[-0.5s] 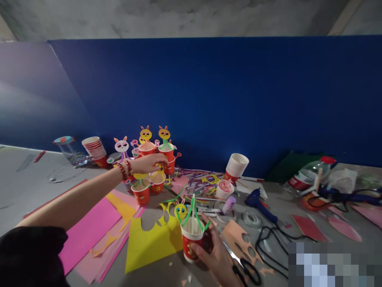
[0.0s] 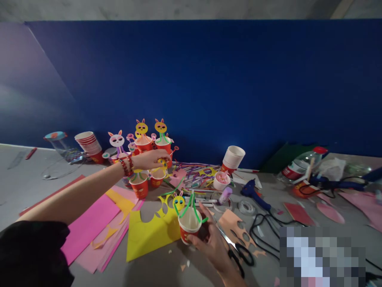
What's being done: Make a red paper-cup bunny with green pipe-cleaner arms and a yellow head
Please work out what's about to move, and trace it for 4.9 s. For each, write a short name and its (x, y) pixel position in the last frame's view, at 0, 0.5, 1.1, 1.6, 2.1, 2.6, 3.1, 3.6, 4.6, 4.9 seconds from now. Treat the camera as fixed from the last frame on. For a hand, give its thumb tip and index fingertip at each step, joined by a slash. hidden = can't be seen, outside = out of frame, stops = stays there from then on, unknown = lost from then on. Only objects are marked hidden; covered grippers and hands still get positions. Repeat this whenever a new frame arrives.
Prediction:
red cup bunny with green pipe-cleaner arms: (190, 225) (189, 228) (188, 232) (190, 238) stops
red cup bunny with yellow arms and yellow head: (157, 177) (157, 177) (156, 177) (167, 179) (190, 218) (193, 221) (192, 220) (190, 220) stops
left hand: (164, 164)/(170, 162) (164, 164)/(172, 163) (164, 164)/(174, 160) (170, 163)/(181, 152) (180, 194)/(194, 168) (177, 206)/(183, 192) (182, 204)/(185, 197) (188, 194)/(187, 192) (192, 183)/(194, 179) (191, 184)/(192, 181)

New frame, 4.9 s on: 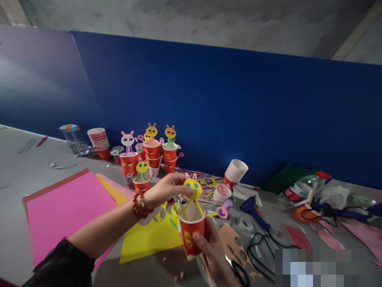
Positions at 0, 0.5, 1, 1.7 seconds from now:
left hand: (196, 191)/(196, 189) (197, 189)/(196, 187) (198, 189)/(197, 185) (193, 217)/(196, 214)
right hand: (195, 232)/(193, 213) (195, 234)/(198, 203) (197, 234)/(199, 198) (190, 235)/(207, 205)

